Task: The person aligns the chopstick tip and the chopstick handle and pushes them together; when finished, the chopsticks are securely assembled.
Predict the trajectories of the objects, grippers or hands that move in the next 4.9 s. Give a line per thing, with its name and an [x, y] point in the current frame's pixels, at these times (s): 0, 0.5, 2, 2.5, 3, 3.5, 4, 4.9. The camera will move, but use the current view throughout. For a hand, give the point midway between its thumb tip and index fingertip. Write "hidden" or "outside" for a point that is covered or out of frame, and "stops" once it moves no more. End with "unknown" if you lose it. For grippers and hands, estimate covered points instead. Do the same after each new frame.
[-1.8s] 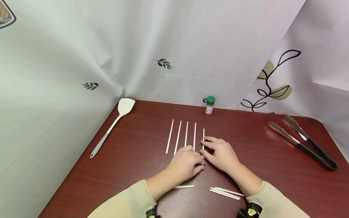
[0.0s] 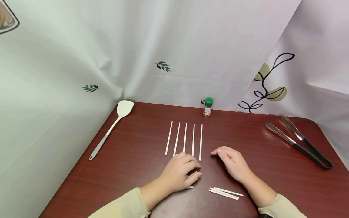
white chopstick handle: hidden hidden [181, 184] [182, 185] [182, 178] [192, 190] [198, 200] [198, 201]
white chopstick tip: [229, 191] [229, 191] [230, 194] [231, 192] [234, 186] [226, 199] [225, 205] [223, 204]
white chopstick handle: [187, 178] [187, 178] [190, 186] stops
left hand: [198, 173] [190, 180] [187, 189] [188, 190] [190, 183] [199, 195] [203, 205] [202, 205]
right hand: [214, 154] [221, 180] [221, 200] [220, 196] [221, 186] [213, 203] [211, 207] [211, 207]

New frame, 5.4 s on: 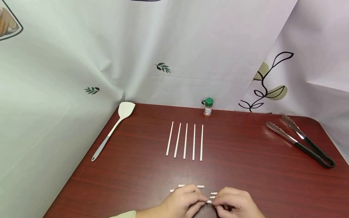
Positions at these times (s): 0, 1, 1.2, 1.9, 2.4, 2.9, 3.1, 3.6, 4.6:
white chopstick handle: [199, 201] [203, 184] [203, 175] [214, 162] [216, 162] [212, 156] stops
white chopstick tip: [224, 203] [230, 184] [227, 166] [219, 142] [217, 142] [212, 137] stops
left hand: [205, 205] [201, 189] [201, 183] [214, 173] [217, 172] [214, 165] [213, 164] [212, 161] [208, 164]
right hand: [214, 208] [222, 187] [226, 169] [218, 137] [213, 140] [210, 143] [210, 143] [210, 141] [216, 143]

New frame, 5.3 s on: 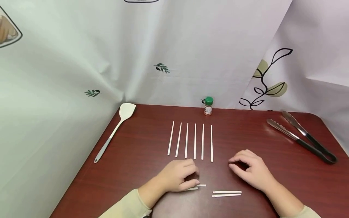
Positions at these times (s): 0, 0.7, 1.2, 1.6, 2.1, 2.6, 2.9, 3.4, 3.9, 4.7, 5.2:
white chopstick handle: [195, 185] [193, 186] [199, 191] [199, 191] [200, 191] [200, 189] [202, 190] [204, 187] [205, 181] [205, 178] [208, 180]
white chopstick tip: [227, 192] [227, 192] [227, 192] [227, 191] [224, 181] [227, 172] [228, 176] [229, 177] [228, 187] [231, 181] [233, 185]
white chopstick handle: [187, 190] [187, 189] [191, 192] [192, 193] [196, 190] stops
left hand: [196, 181] [186, 191] [191, 196] [192, 197] [193, 195] [193, 193] [194, 192] [199, 192] [206, 184] stops
right hand: [228, 168] [225, 198] [227, 199] [227, 195] [226, 187] [224, 183] [223, 181] [221, 175] [217, 189] [221, 185] [220, 187]

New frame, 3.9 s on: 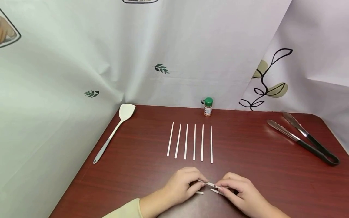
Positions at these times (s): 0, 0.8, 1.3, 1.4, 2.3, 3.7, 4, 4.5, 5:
white chopstick handle: [204, 182] [205, 179] [207, 181] [206, 179] [207, 182] [211, 175] [216, 170] [219, 168] [221, 168]
white chopstick tip: [228, 188] [231, 183] [233, 187] [233, 183] [232, 185] [232, 159] [231, 151] [225, 147] [223, 147]
left hand: [205, 186] [204, 182] [205, 184] [204, 183] [205, 186] [206, 181] [211, 179] [218, 177] [220, 176]
right hand: [216, 191] [220, 187] [219, 188] [219, 187] [219, 189] [231, 157] [230, 148] [222, 142] [220, 144]

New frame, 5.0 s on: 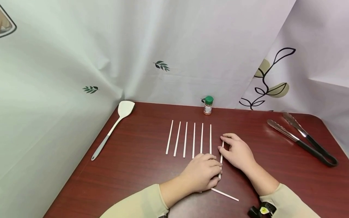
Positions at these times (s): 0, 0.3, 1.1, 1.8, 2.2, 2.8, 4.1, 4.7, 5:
white chopstick handle: [220, 168] [220, 165] [220, 157] stops
white chopstick tip: [222, 146] [220, 144] [219, 136] stops
white chopstick handle: [194, 191] [194, 191] [194, 191] [194, 191] [194, 191] hidden [190, 191] [191, 187] [192, 183]
left hand: [219, 175] [219, 173] [219, 165] [219, 163] [223, 166] [222, 174] [198, 193] [199, 190] [200, 186]
right hand: [219, 143] [217, 144] [217, 144] [217, 143] [219, 144] [221, 151] [212, 198] [213, 189] [213, 191]

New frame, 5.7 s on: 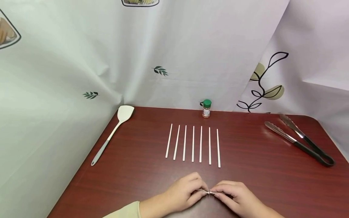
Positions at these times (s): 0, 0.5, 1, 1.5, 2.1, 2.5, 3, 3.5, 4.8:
white chopstick handle: [198, 190] [198, 190] [200, 190] [202, 192] [203, 189] [204, 189] [207, 185] [211, 188] [232, 176]
white chopstick tip: [223, 194] [223, 193] [225, 192] [227, 193] [227, 191] [228, 191] [232, 186] [233, 174] [231, 153]
left hand: [205, 195] [205, 195] [204, 194] [205, 195] [208, 193] [209, 193] [209, 190] [211, 196] [233, 185]
right hand: [211, 197] [211, 197] [212, 197] [214, 199] [214, 197] [215, 197] [219, 193] [230, 180] [229, 161]

